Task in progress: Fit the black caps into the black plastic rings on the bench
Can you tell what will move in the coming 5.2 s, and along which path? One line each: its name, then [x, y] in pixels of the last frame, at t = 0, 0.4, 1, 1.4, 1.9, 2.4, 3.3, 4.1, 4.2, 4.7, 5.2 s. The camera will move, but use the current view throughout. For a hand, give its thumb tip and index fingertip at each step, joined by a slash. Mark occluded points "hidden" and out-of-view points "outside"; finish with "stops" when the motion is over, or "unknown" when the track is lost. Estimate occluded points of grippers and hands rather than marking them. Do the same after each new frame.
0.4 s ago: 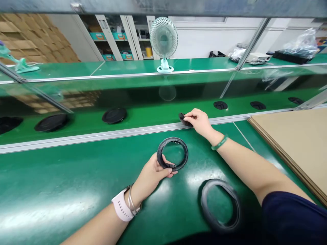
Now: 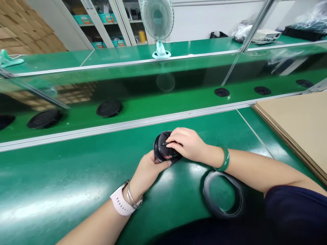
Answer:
black plastic ring: [167, 148] [166, 144] [166, 144] [167, 144] [168, 144] [166, 146] [164, 153] [172, 123] [163, 125] [135, 101] [137, 102]
black plastic ring: [223, 194] [223, 194] [223, 194] [223, 194] [223, 194] [223, 194] [223, 194] [218, 195] [205, 184] [179, 153] [179, 153]
round black cap: [168, 145] [168, 144] [167, 144] [168, 144] [169, 144] [166, 145] [165, 151] [172, 122] [163, 123] [135, 100] [137, 101]
round black cap: [222, 92] [222, 92] [222, 92] [222, 92] [222, 92] [222, 92] [222, 92] [222, 92] [222, 92] [222, 92] [204, 94]
left hand: [172, 161]/[169, 152] [170, 159]/[161, 145] [170, 159]/[161, 145] [170, 159]/[161, 146] [171, 159]/[160, 148] [170, 157]/[159, 145] [165, 149]/[160, 144] [201, 232]/[223, 216] [200, 211]/[210, 200] [169, 153]/[173, 153] [178, 163]/[175, 148]
right hand: [167, 143]/[167, 144] [168, 149]/[166, 147] [167, 148]/[169, 149] [167, 148]/[167, 148] [166, 148]/[165, 146] [166, 142]/[162, 137] [167, 151]/[165, 138] [176, 116]/[175, 116] [175, 116]/[175, 118] [153, 111]/[149, 105] [208, 94]/[206, 89]

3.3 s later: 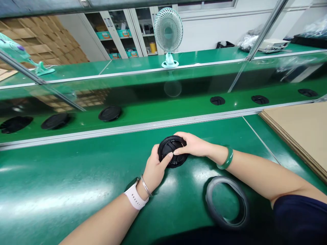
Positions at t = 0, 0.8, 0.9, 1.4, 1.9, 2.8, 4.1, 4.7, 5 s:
black plastic ring: [173, 151] [181, 126] [171, 127] [148, 106] [150, 108] stops
black plastic ring: [227, 202] [222, 202] [209, 190] [183, 157] [184, 157] [177, 150] [171, 148] stops
round black cap: [173, 150] [181, 125] [170, 126] [148, 105] [150, 107] stops
round black cap: [218, 101] [218, 101] [218, 101] [218, 101] [211, 99] [195, 119] [174, 147] stops
left hand: [170, 152]/[166, 147] [204, 238]/[227, 222] [204, 215]/[214, 205] [174, 156]/[178, 156] [183, 166]/[180, 151] [181, 166]/[176, 143] [178, 161]/[167, 145] [179, 162]/[169, 148] [179, 162]/[169, 151]
right hand: [173, 154]/[171, 141] [182, 120]/[181, 121] [181, 120]/[181, 123] [160, 115]/[157, 110] [214, 100]/[212, 95] [195, 118]/[196, 118] [177, 151]/[175, 150] stops

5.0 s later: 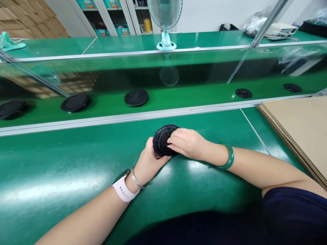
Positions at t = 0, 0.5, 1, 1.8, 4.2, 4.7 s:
black plastic ring: [167, 141] [167, 142] [166, 141] [168, 145] hidden [159, 111]
round black cap: [168, 141] [168, 142] [166, 141] [168, 144] hidden [158, 110]
left hand: [173, 155]/[162, 143] [173, 156]/[162, 143] [172, 155]/[160, 141] [166, 147]/[160, 138] unknown
right hand: [169, 146]/[170, 145] [168, 144]/[165, 140] [170, 138]/[165, 134] [168, 137]/[171, 133] unknown

